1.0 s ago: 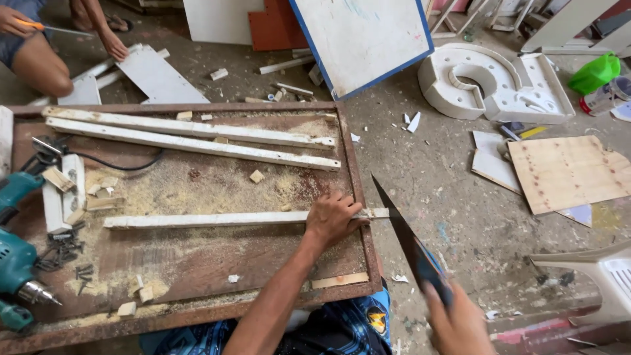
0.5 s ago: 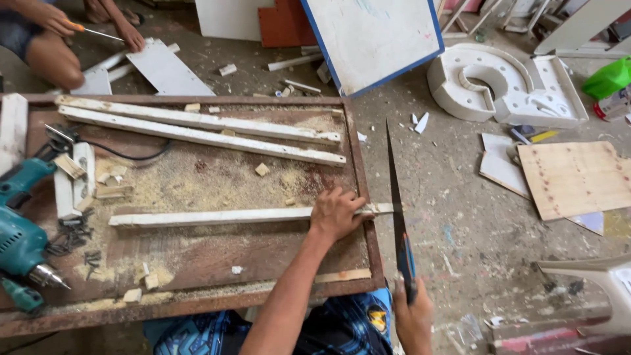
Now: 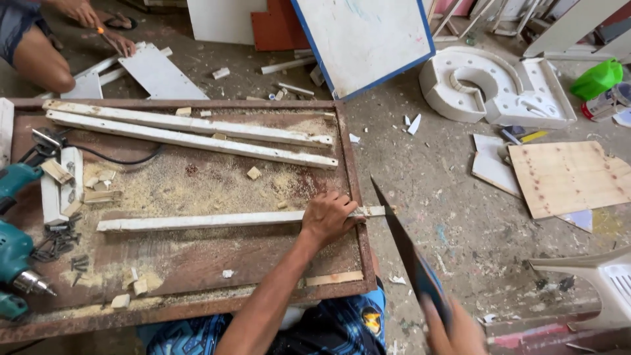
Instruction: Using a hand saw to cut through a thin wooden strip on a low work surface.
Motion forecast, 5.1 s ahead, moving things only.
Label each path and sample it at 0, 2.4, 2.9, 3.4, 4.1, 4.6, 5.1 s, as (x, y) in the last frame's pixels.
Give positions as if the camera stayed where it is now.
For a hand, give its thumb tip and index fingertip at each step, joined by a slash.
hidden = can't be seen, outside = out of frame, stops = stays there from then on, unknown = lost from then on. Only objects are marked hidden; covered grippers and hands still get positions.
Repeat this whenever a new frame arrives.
hand saw with blue handle: (412, 256) (391, 210) (389, 211) (424, 270) (406, 274) (391, 191) (419, 204)
left hand: (366, 215)/(343, 212) (366, 212)/(342, 210) (368, 212)/(346, 205) (366, 211)/(346, 208) (373, 209)/(349, 203) (369, 214)/(348, 204) (365, 212)/(357, 196)
right hand: (414, 281)/(413, 278) (402, 252)/(404, 254) (390, 273)/(389, 272) (434, 297)/(432, 300) (414, 348)/(417, 342) (398, 230)/(402, 240) (428, 254)/(423, 255)

